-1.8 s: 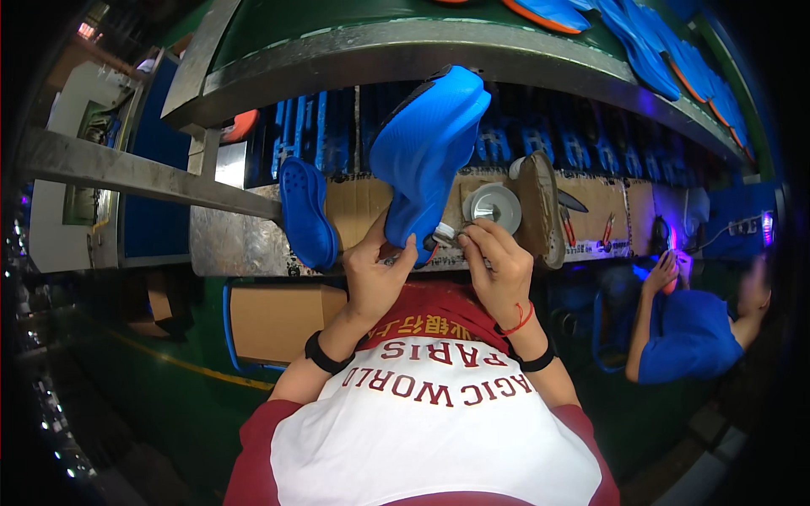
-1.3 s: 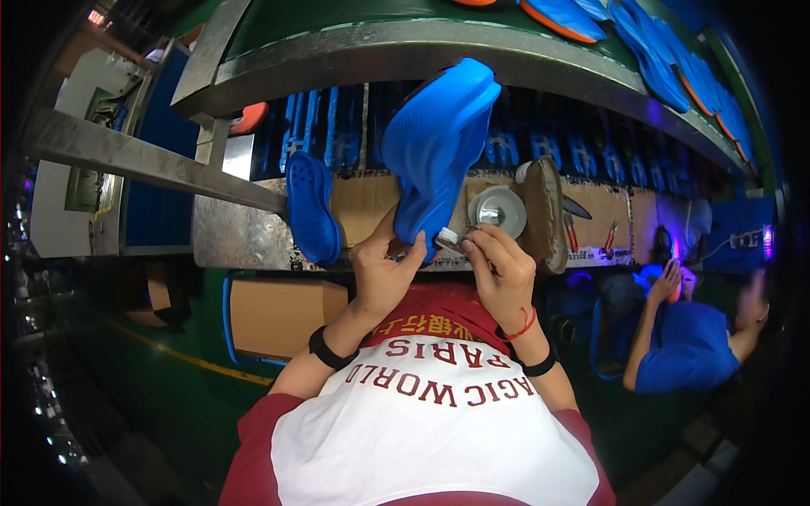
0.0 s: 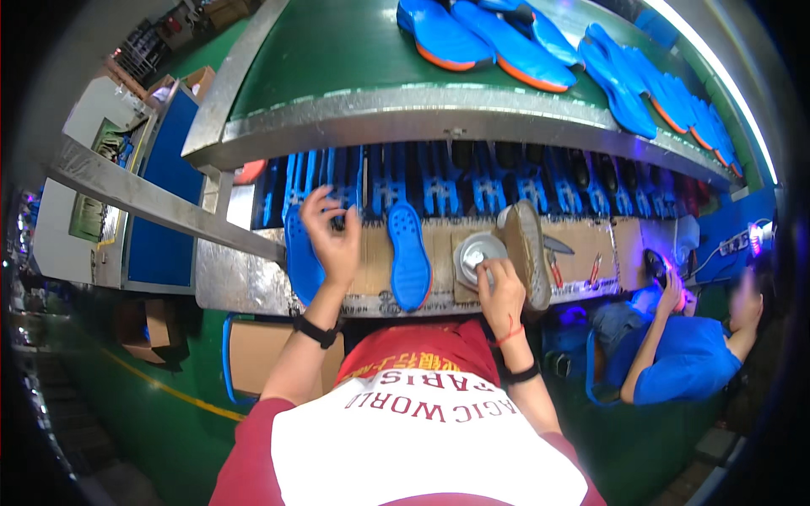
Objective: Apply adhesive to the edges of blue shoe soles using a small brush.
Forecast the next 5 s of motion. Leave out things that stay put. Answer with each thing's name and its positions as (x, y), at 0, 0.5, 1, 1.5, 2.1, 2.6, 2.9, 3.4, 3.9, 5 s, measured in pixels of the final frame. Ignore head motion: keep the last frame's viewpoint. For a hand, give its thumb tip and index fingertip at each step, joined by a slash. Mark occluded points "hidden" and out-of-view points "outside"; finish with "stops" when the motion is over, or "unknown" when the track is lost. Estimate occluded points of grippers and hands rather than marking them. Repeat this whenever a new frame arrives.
small adhesive brush: (478, 262) (473, 258) (476, 265) (436, 278) (441, 273) (436, 279) (485, 266) (471, 281) (463, 281) (430, 277)
blue shoe sole: (300, 253) (308, 257) (330, 227) (406, 196) (414, 198) (417, 189) (399, 129) (433, 60) stops
blue shoe sole: (408, 256) (408, 256) (408, 256) (408, 256) (408, 256) (408, 256) (408, 256) (408, 256) (402, 251) (386, 187)
left hand: (352, 211)/(316, 189) (304, 294)/(292, 284) (361, 284)/(343, 257) (404, 276)/(384, 249) (405, 277)/(385, 245) (408, 271)/(390, 238) (420, 209)/(390, 172) (392, 192)/(395, 182) (393, 283)/(389, 274) (400, 278)/(381, 241)
right hand: (483, 270)/(485, 268) (474, 264)/(476, 262) (486, 265)/(488, 264) (455, 281)/(455, 276) (460, 278)/(462, 271) (454, 278)/(455, 272) (503, 268)/(504, 260) (490, 279)/(492, 273) (480, 283)/(482, 279) (450, 282)/(452, 275)

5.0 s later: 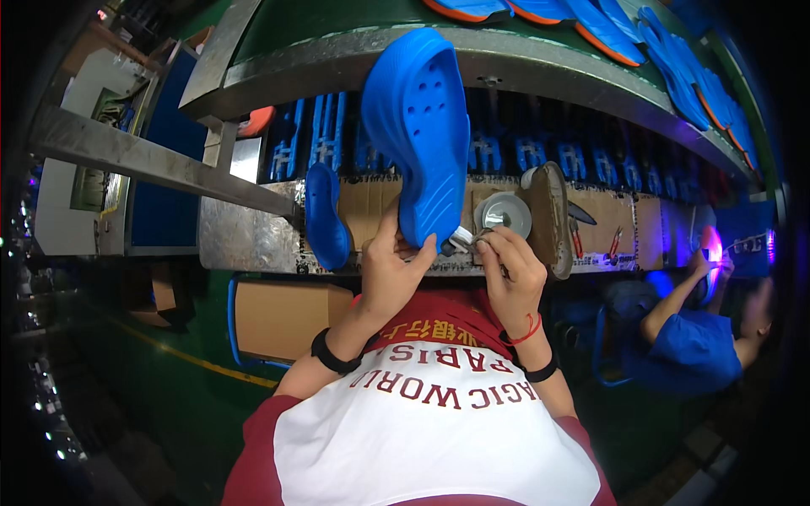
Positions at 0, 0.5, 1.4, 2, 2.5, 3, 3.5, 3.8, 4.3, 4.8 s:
small adhesive brush: (464, 239) (459, 247) (528, 229) (507, 232) (494, 219) (494, 219) (477, 229) (460, 226) (453, 229) (464, 224)
blue shoe sole: (420, 137) (417, 133) (471, 25) outside stops
blue shoe sole: (325, 216) (325, 216) (325, 216) (325, 216) (321, 217) (324, 193) (392, 126) (426, 127) (437, 131) (446, 132)
left hand: (431, 239)/(411, 196) (432, 235)/(409, 189) (464, 78)/(447, 59) (409, 27)/outside (320, 254)/(313, 255) (350, 252)/(335, 222) (422, 220)/(404, 195) (426, 225)/(404, 190) stops
right hand: (485, 247)/(489, 239) (480, 252)/(483, 244) (548, 237)/(548, 231) (514, 241)/(517, 235) (500, 221)/(502, 220) (500, 223)/(502, 221) (500, 238)/(503, 228) (478, 235)/(481, 227) (475, 232)/(476, 224) (486, 225)/(488, 217)

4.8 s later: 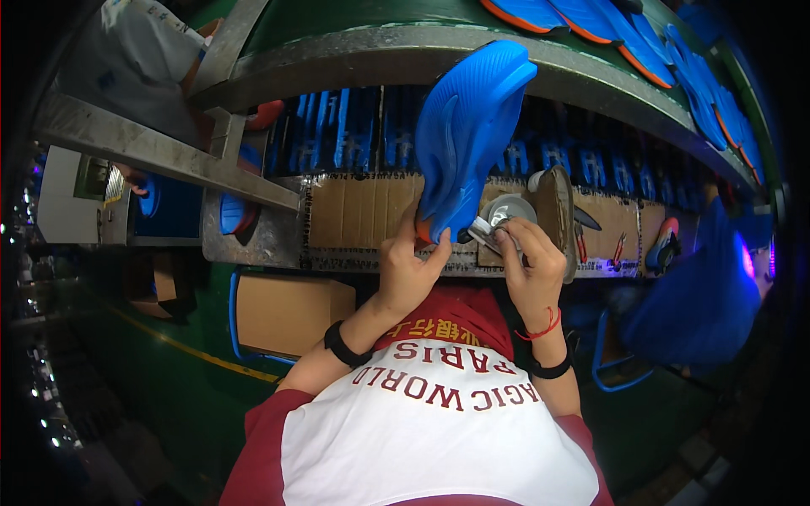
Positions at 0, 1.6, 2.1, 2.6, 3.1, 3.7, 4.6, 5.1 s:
small adhesive brush: (483, 231) (507, 239) (465, 241) (463, 247) (463, 252) (456, 251) (426, 235) (425, 234)
blue shoe sole: (468, 137) outside stops
blue shoe sole: (237, 202) (237, 202) (241, 200) (285, 265) (375, 201) (345, 185) (406, 147) (409, 145)
blue shoe sole: hidden hidden hidden (301, 244) (392, 194) (372, 204) stops
left hand: (446, 234)/(426, 193) (271, 239)/(277, 244) (241, 211)/(248, 218) (300, 311)/(294, 294) (376, 251)/(364, 242) (369, 244)/(355, 212) (394, 228)/(374, 189) (395, 227)/(375, 188)
right hand: (505, 234)/(508, 226) (519, 241)/(520, 233) (483, 245)/(485, 240) (479, 248)/(483, 244) (479, 253)/(481, 249) (474, 252)/(476, 246) (444, 241)/(446, 234) unknown

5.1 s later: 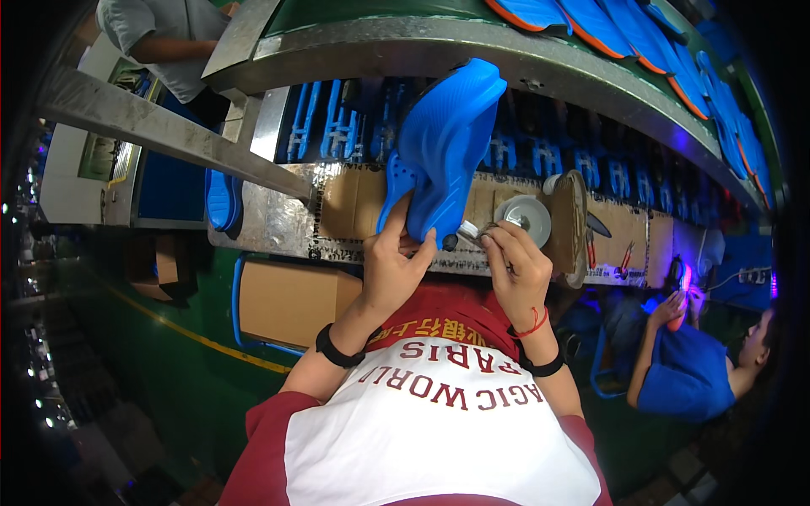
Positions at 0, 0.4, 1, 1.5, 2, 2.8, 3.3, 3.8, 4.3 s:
small adhesive brush: (461, 239) (460, 238) (520, 236) (489, 237) (439, 245) (519, 226) (515, 222) (515, 225) (468, 240)
blue shoe sole: (449, 145) (455, 138) outside outside stops
blue shoe sole: (223, 200) (223, 200) (223, 200) (223, 200) (226, 182) (322, 191) (325, 185) (376, 152) (430, 125)
blue shoe sole: hidden hidden hidden (232, 187) (238, 185) (334, 192) stops
left hand: (430, 230)/(412, 188) (435, 220)/(414, 177) outside (253, 209)/(237, 218) (222, 210)/(226, 216) (325, 237)/(323, 228) (310, 228)/(306, 218) (401, 227)/(380, 191) (436, 228)/(417, 192)

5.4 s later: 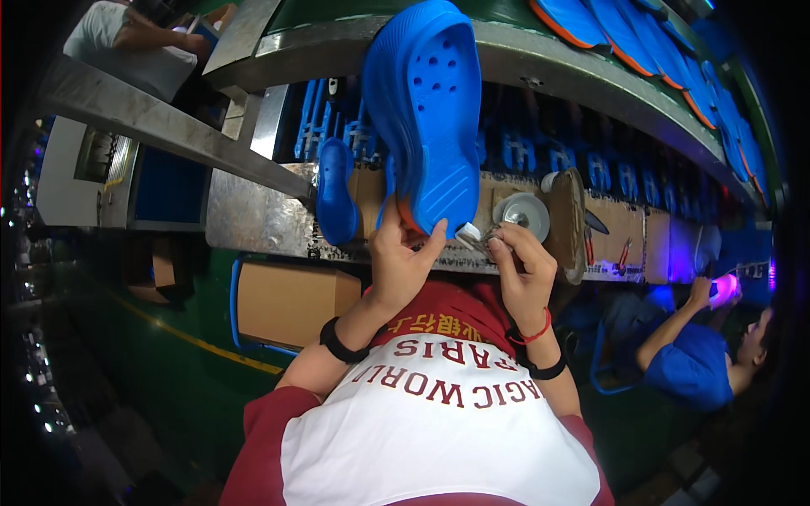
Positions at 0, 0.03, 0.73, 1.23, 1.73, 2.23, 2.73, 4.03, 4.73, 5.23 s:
small adhesive brush: (473, 237) (473, 235) (517, 234) (494, 242) (472, 246) (462, 238) (462, 234) (520, 226) (512, 220) (519, 221)
blue shoe sole: (387, 183) (387, 183) (387, 183) (397, 193) (395, 135) (442, 136) (449, 134) outside hidden hidden
blue shoe sole: (428, 120) (428, 120) (486, 3) stops
blue shoe sole: (335, 192) (335, 192) (335, 192) (335, 192) (335, 192) (335, 192) (335, 192) (335, 192) (328, 182) (400, 147)
left hand: (442, 224)/(419, 186) (443, 223)/(419, 184) (426, 81)/(428, 107) (381, 226)/(385, 227) (422, 235)/(400, 192) (430, 238)/(406, 190) (432, 236)/(408, 186) (385, 91)/(361, 66) (324, 230)/(321, 221) (413, 227)/(397, 192)
right hand: (494, 243)/(497, 235) (495, 242)/(498, 234) (539, 241)/(541, 231) (512, 247)/(513, 240) (494, 250)/(496, 241) (484, 245)/(488, 237) (485, 243)/(488, 236) (533, 234)/(535, 231) (516, 226)/(519, 225) (532, 228)/(533, 226)

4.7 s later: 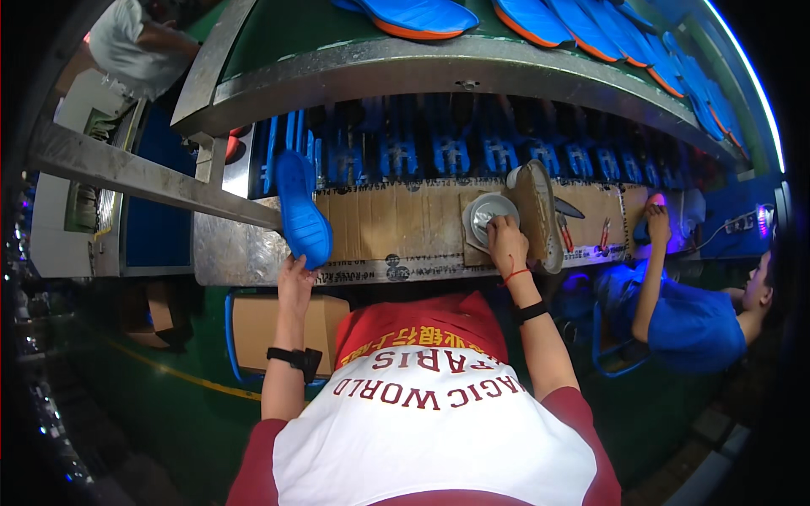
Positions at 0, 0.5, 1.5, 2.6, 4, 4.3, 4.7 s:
small adhesive brush: (485, 220) (489, 221) (451, 233) (465, 224) (458, 246) (456, 259) (448, 261)
blue shoe sole: (301, 210) (355, 169) (432, 149) (387, 112) outside stops
left hand: (304, 257)/(300, 248) (380, 242)/(361, 211) (413, 238)/(390, 199) (399, 203)/(355, 161) (465, 265)/(466, 242) (448, 264)/(451, 250) (440, 253)/(441, 241)
right hand: (490, 226)/(493, 224) (503, 225)/(504, 223) (474, 234)/(476, 228) (486, 226)/(489, 217) (491, 260)/(478, 252) (569, 217)/(572, 222) (557, 229)/(565, 231)

